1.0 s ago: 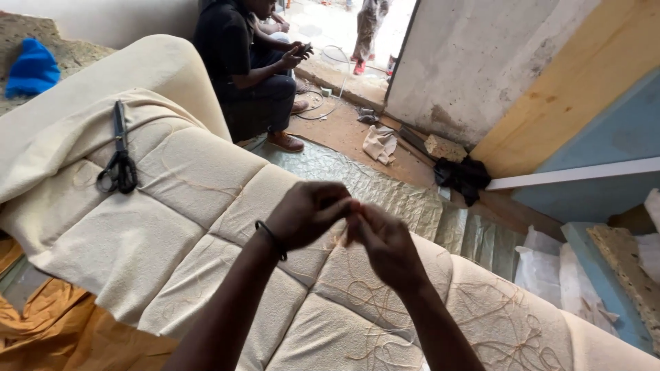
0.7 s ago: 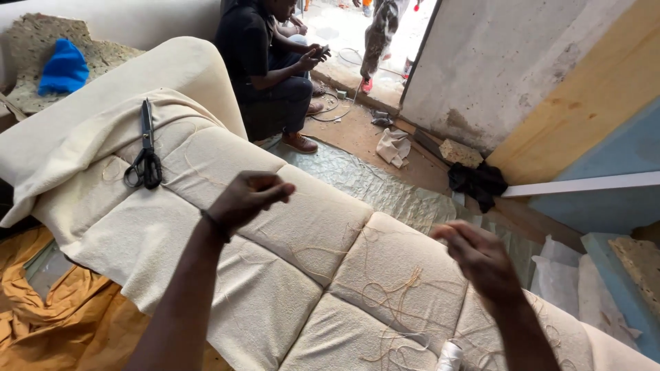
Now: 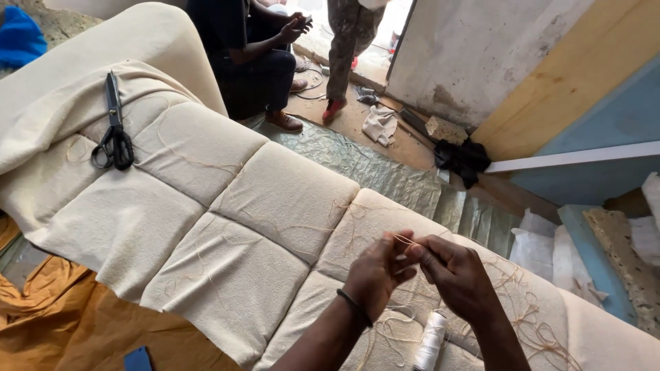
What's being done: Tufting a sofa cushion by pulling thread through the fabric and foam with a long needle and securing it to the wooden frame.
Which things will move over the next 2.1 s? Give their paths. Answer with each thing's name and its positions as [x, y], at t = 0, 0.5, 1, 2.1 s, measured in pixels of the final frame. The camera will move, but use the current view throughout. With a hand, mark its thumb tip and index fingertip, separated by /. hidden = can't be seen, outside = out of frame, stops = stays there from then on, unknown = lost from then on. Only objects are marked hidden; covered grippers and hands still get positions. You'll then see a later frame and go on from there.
needle with thin tan thread: [404, 240] [350, 210] [385, 247] [384, 227]
left hand: [388, 233]/[412, 237] [352, 215]/[361, 227] [387, 254]/[388, 273] [373, 214]/[372, 206]
right hand: [412, 249]/[409, 258] [388, 261]/[381, 259] [387, 230]/[380, 233] [397, 232]/[390, 228]

